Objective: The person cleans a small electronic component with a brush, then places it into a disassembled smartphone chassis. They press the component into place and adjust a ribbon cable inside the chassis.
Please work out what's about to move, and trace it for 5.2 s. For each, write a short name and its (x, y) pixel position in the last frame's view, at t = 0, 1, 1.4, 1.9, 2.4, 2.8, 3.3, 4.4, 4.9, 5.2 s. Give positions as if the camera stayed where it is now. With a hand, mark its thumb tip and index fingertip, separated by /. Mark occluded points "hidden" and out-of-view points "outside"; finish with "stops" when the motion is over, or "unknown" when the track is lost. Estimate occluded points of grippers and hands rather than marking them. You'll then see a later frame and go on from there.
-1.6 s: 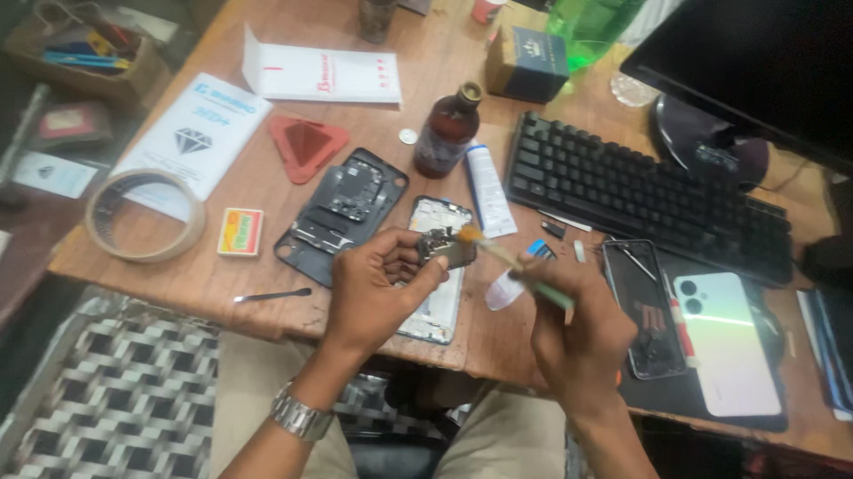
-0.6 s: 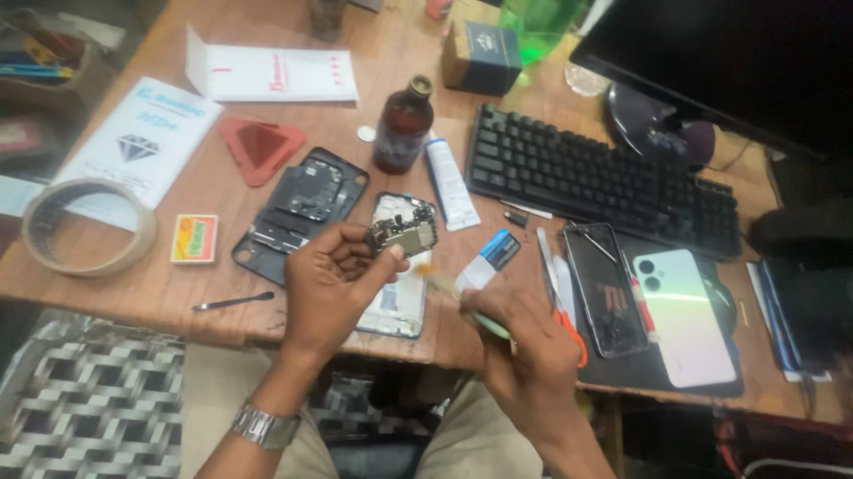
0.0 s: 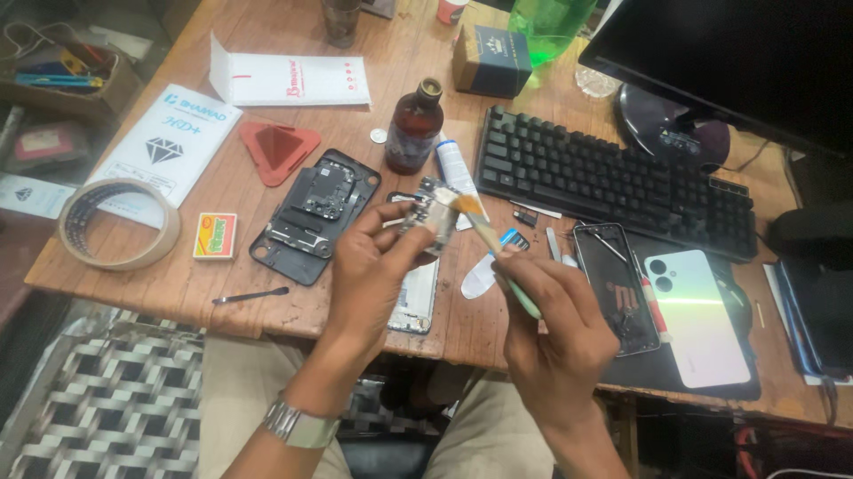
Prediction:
small phone circuit board: (435, 217) (466, 220) (450, 222) (465, 236) (465, 252) (453, 232) (450, 235) (405, 245) (419, 247) (429, 246)
green-handled brush: (498, 253) (556, 281) (545, 284) (536, 269) (566, 241) (549, 289) (564, 286) (565, 275) (563, 275) (574, 272)
left hand: (429, 227)/(422, 205) (463, 235)/(451, 220) (450, 241)/(438, 227) (458, 260)/(446, 232) (462, 271)/(456, 235) (454, 254)/(446, 232) (447, 258)/(438, 237) (407, 245)/(416, 224) (410, 233)/(403, 210) (424, 237)/(430, 232)
right hand: (506, 278)/(509, 259) (566, 298)/(566, 278) (566, 305)/(553, 282) (550, 285)/(547, 267) (573, 242)/(577, 230) (569, 298)/(571, 284) (570, 293)/(578, 276) (605, 274)/(597, 266) (598, 277)/(594, 267) (585, 279)/(603, 262)

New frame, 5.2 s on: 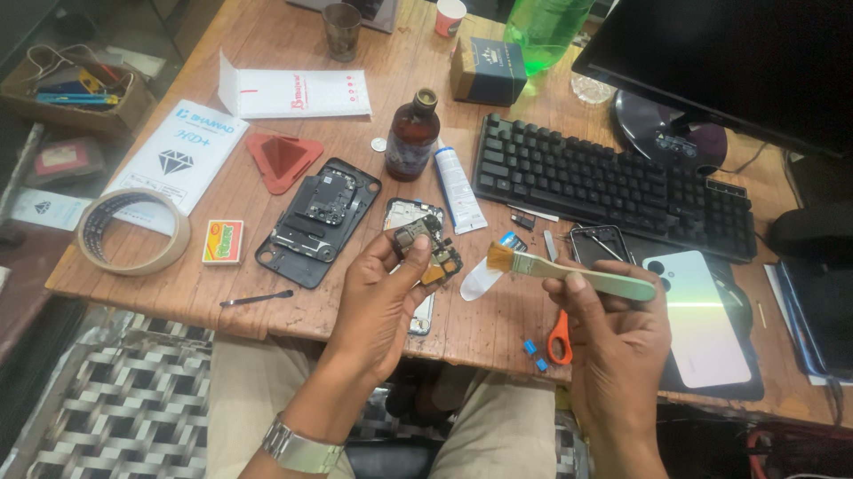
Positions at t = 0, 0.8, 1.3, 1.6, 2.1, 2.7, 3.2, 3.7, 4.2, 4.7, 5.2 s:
small phone circuit board: (428, 251) (430, 262) (428, 263) (423, 259) (423, 262) (437, 275) (440, 274) (437, 276) (431, 263) (432, 263) (421, 253)
green-handled brush: (570, 275) (511, 269) (508, 268) (494, 296) (509, 290) (533, 250) (510, 253) (499, 258) (516, 253) (491, 317) (528, 307)
left hand: (422, 242)/(429, 238) (431, 255)/(433, 242) (431, 255)/(432, 245) (426, 251)/(427, 243) (423, 259)/(424, 248) (440, 271)/(442, 257) (446, 273)/(447, 263) (444, 272)/(445, 261) (423, 248)/(426, 240) (420, 251)/(422, 242) (403, 239)/(406, 234)
right hand: (581, 282)/(600, 266) (515, 277)/(533, 259) (512, 275)/(528, 259) (504, 308)/(517, 286) (517, 304)/(524, 284) (530, 257)/(549, 243) (523, 260)/(527, 244) (513, 261)/(520, 249) (519, 263)/(536, 248) (493, 340)/(490, 314) (531, 312)/(533, 298)

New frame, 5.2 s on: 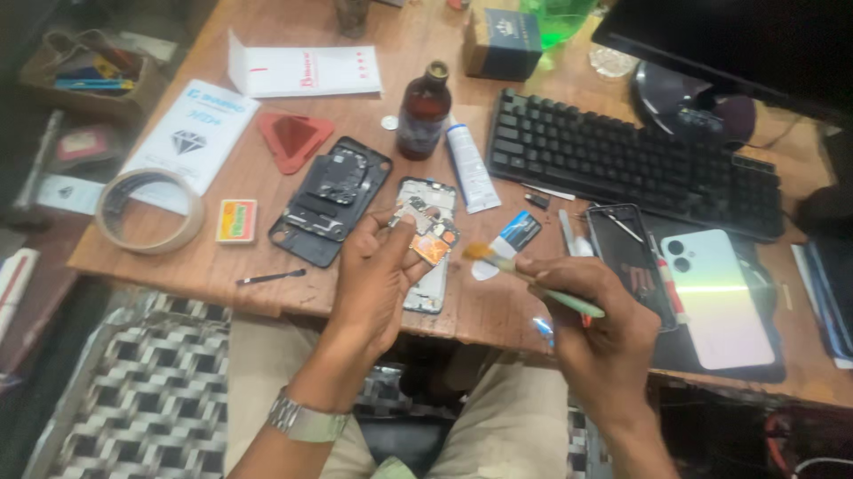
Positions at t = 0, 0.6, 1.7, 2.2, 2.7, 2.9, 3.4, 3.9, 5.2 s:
small phone circuit board: (426, 232) (424, 228) (388, 230) (407, 262) (449, 279) (493, 244) (490, 279) (491, 223) (491, 199)
green-handled brush: (534, 282) (486, 319) (547, 277) (528, 284) (524, 277) stops
left hand: (408, 217)/(412, 213) (407, 216)/(407, 203) (370, 218)/(378, 205) (399, 249)/(383, 224) (430, 256)/(443, 269) (388, 226)/(406, 245) (447, 268)/(382, 219) (450, 267)/(381, 220) (416, 231)/(413, 203)
right hand: (538, 288)/(540, 273) (501, 339)/(489, 317) (547, 265)/(576, 227) (517, 273)/(524, 228) (476, 288)/(475, 272) (518, 258)/(521, 250) (512, 289)/(510, 277) (512, 241)/(513, 223) (516, 215)/(522, 193)

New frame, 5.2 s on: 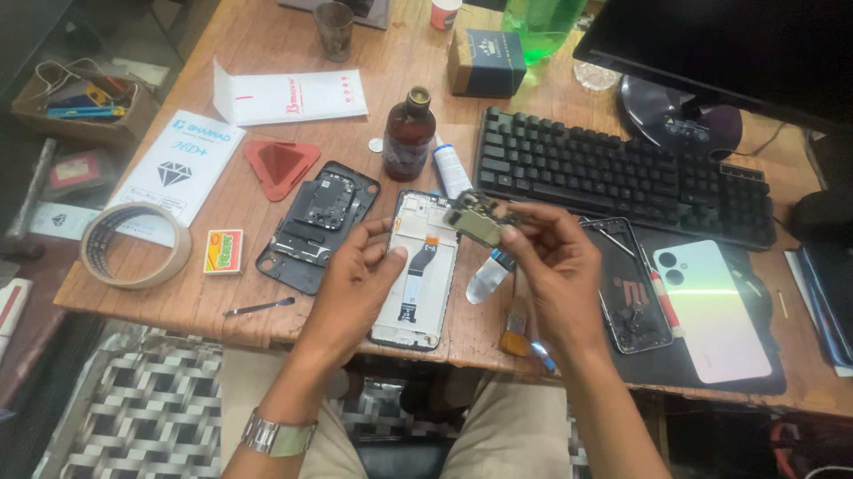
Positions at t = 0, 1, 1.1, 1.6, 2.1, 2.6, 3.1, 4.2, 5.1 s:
small phone circuit board: (480, 218) (443, 216) (441, 218) (442, 222) (442, 223) (438, 224) stops
left hand: (404, 252)/(402, 222) (411, 290)/(408, 227) (410, 290)/(409, 227) (414, 288)/(410, 225) stops
right hand: (505, 234)/(511, 211) (469, 225)/(470, 202) (467, 225)/(467, 204) (469, 227)/(470, 204) (472, 228)/(468, 204) (467, 227)/(473, 212) stops

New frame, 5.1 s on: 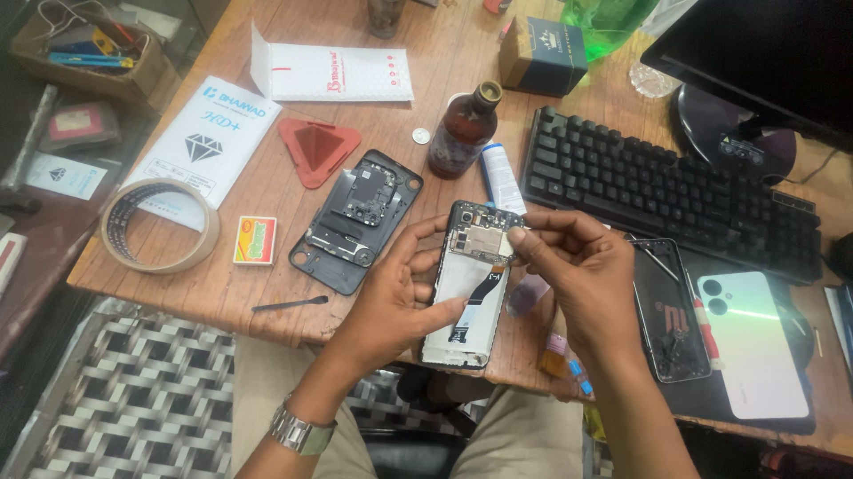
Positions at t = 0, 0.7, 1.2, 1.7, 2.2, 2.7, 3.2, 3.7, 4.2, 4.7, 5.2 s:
small phone circuit board: (484, 233) (483, 232) (483, 231) (485, 233) (474, 242) (470, 245) stops
white smartphone chassis with ribbon cable: (469, 286) (469, 286) (470, 286) (472, 289) (469, 297) (467, 301) stops
left hand: (464, 305)/(452, 220) (462, 303)/(449, 221) (464, 304)/(453, 221) (465, 304)/(454, 223) (453, 260)/(455, 231) (452, 261)/(456, 235) (453, 262)/(454, 238) (450, 264)/(452, 237) (449, 261)/(451, 233) (450, 261)/(451, 233) (456, 266)/(453, 231)
right hand: (518, 237)/(521, 220) (511, 237)/(519, 223) (506, 236)/(522, 222) (498, 240)/(503, 219) (488, 251)/(495, 227) (498, 234)/(492, 228) (496, 240)/(487, 228) (495, 242)/(488, 227) (492, 231)/(485, 225) (488, 242)/(488, 235) (491, 245)/(487, 232)

